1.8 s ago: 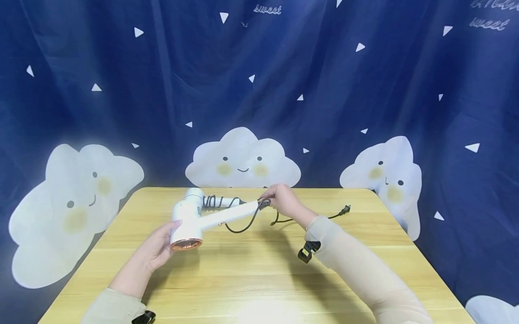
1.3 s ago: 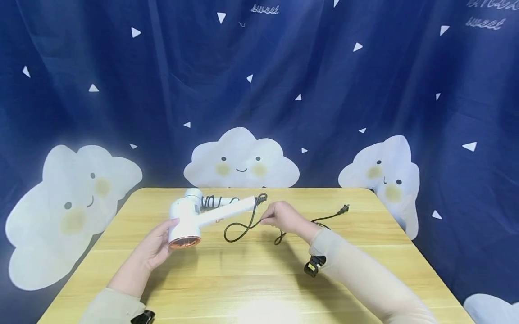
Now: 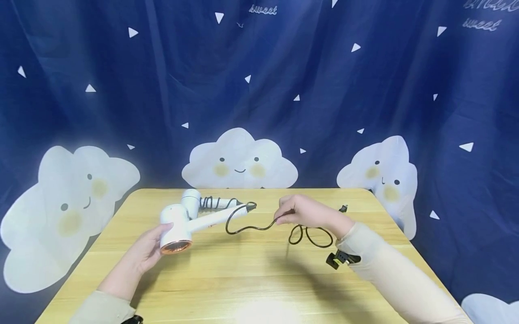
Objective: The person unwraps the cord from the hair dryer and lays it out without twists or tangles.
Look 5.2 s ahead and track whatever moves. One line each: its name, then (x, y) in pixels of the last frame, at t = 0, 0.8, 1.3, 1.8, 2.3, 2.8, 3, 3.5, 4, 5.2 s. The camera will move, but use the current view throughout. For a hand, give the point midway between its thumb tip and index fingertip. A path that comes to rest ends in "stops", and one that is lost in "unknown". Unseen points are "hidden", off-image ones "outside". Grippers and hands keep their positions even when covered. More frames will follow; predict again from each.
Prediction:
white hair dryer with copper ring and black cord: (191, 226) (179, 232) (164, 237) (157, 240) (148, 243) (137, 244) (135, 246) (129, 253) (128, 255) (127, 256)
left hand: (169, 227) (160, 230) (144, 236) (137, 239) (126, 244) (117, 245) (114, 246) (109, 252) (105, 253) (102, 253)
right hand: (275, 226) (292, 203) (303, 198) (315, 201) (318, 208) (317, 218) (315, 225) (310, 238) (307, 248) (305, 250)

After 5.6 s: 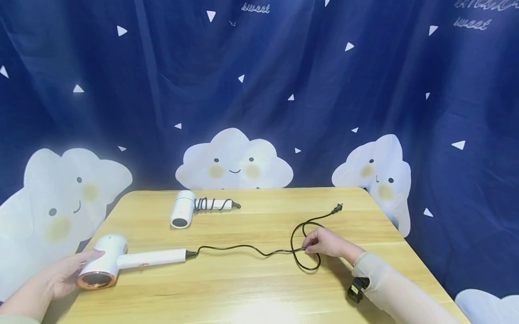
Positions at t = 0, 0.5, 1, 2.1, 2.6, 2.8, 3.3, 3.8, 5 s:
right hand: (303, 252) (307, 247) (317, 230) (298, 224) (291, 233) (291, 234) (309, 217) (338, 205) (384, 243)

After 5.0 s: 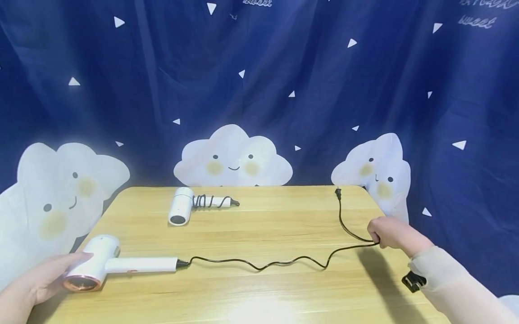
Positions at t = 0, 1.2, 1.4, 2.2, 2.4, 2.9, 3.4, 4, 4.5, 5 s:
right hand: (384, 243) (376, 251) (375, 251) (362, 236) (361, 233) (373, 232) (374, 238) (354, 231) (352, 229) (363, 215)

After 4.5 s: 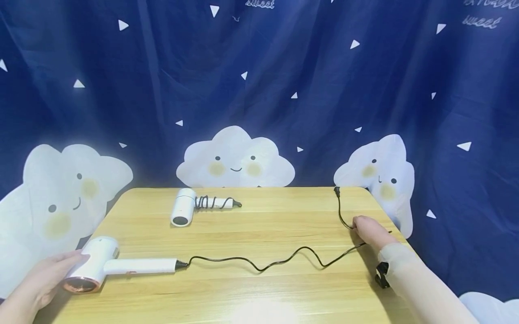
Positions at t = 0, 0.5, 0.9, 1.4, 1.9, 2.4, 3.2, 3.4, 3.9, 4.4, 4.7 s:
right hand: (355, 230) (367, 217) (375, 205) (381, 196) (381, 202) (382, 211) (381, 219) (382, 220) (385, 222) (375, 226) (364, 239)

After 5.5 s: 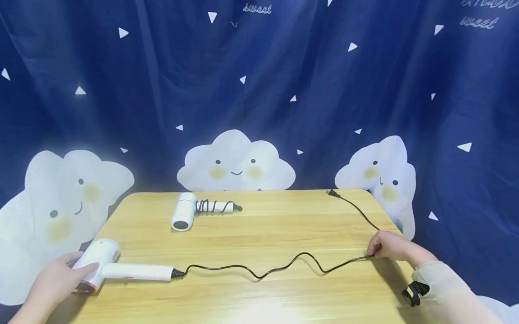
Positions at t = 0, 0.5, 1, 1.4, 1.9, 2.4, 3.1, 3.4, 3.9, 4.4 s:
left hand: (83, 259) (88, 259) (93, 249) (117, 234) (151, 218) (174, 210) (190, 204) (196, 199) stops
right hand: (375, 258) (370, 257) (364, 246) (354, 234) (336, 222) (322, 216) (298, 203) (286, 200) (262, 199) (245, 200)

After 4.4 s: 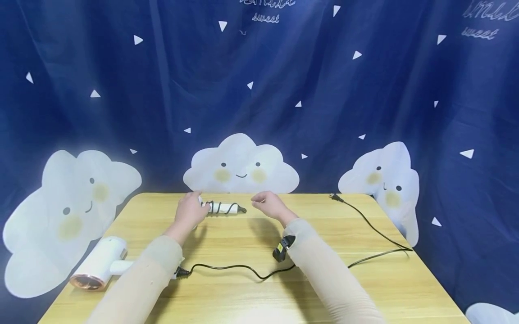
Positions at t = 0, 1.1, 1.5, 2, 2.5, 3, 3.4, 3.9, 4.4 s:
small white hair dryer with cord wrapped around handle: (202, 208) (203, 208) (203, 208) (202, 209) (205, 210) (208, 212) (212, 213) (218, 213) (225, 210)
left hand: (201, 198) (193, 202) (189, 208) (189, 212) (195, 215) (200, 216) (204, 218) (209, 219) (214, 214)
right hand: (250, 202) (235, 206) (233, 208) (235, 212) (238, 215) (239, 217) (243, 216) (245, 218) (255, 215)

